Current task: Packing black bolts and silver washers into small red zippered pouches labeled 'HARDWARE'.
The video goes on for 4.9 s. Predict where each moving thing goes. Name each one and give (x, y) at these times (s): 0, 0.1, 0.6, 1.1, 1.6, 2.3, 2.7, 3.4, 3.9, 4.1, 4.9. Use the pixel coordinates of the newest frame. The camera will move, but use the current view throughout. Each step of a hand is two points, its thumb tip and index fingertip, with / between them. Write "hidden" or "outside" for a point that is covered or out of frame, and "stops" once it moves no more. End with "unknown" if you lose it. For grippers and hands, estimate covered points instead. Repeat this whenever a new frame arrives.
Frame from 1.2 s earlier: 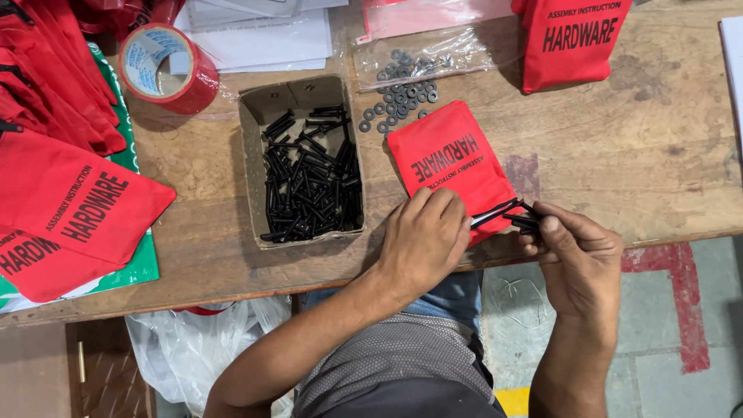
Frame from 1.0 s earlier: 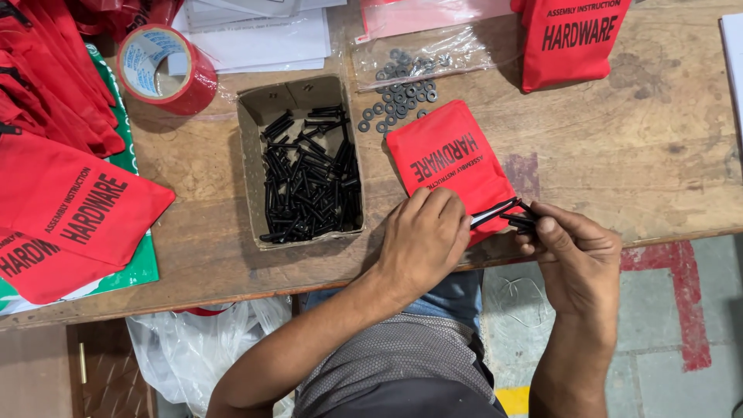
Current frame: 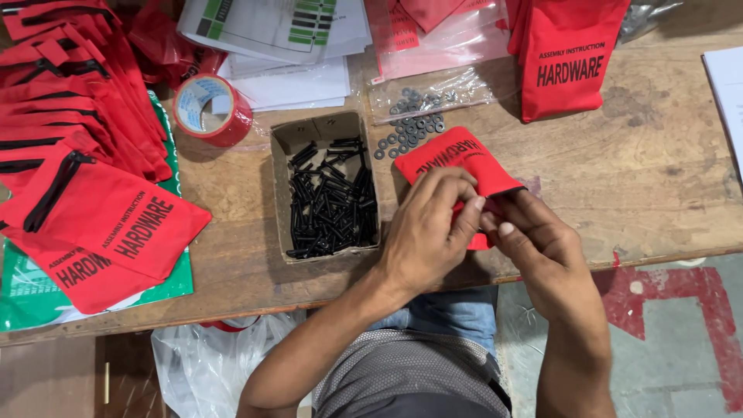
red HARDWARE zippered pouch: (462, 180) (463, 180) (464, 184) (504, 171) (569, 88) (516, 106) stops
small bunch of black bolts: hidden hidden hidden hidden hidden hidden hidden (331, 159) (286, 236) (287, 238) (346, 250)
left hand: (480, 202)/(468, 193) (471, 191)/(460, 182) (434, 162)/(428, 163) (496, 200)/(501, 198) (458, 267)/(459, 255) (430, 275)/(432, 262) (423, 281)/(425, 269) (422, 290)/(428, 277) (251, 230)/(282, 193) (253, 233)/(281, 193) (349, 253)/(364, 220)
right hand: (505, 225)/(501, 187) (501, 226)/(504, 180) (550, 221)/(560, 196) (521, 208)/(521, 199) (615, 98)/(615, 94) unknown

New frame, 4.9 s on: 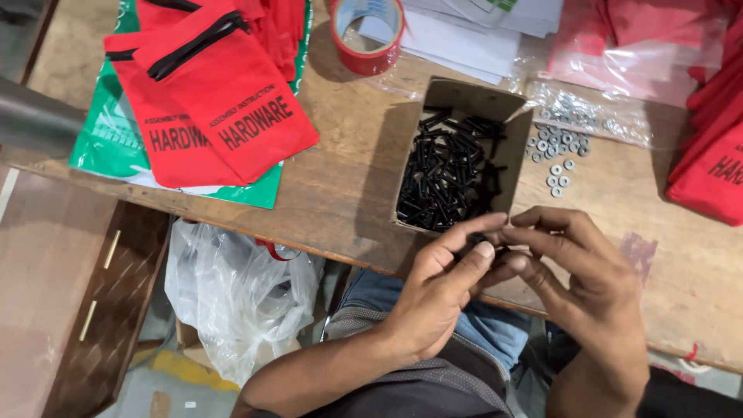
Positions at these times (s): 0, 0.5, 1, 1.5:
small bunch of black bolts: (479, 243) (506, 281) (507, 274) (504, 274)
left hand: (486, 248)/(507, 220) (491, 255)/(528, 243) stops
right hand: (514, 260)/(512, 228) (529, 286)/(531, 260) (519, 305)/(546, 257) (510, 310)/(536, 256)

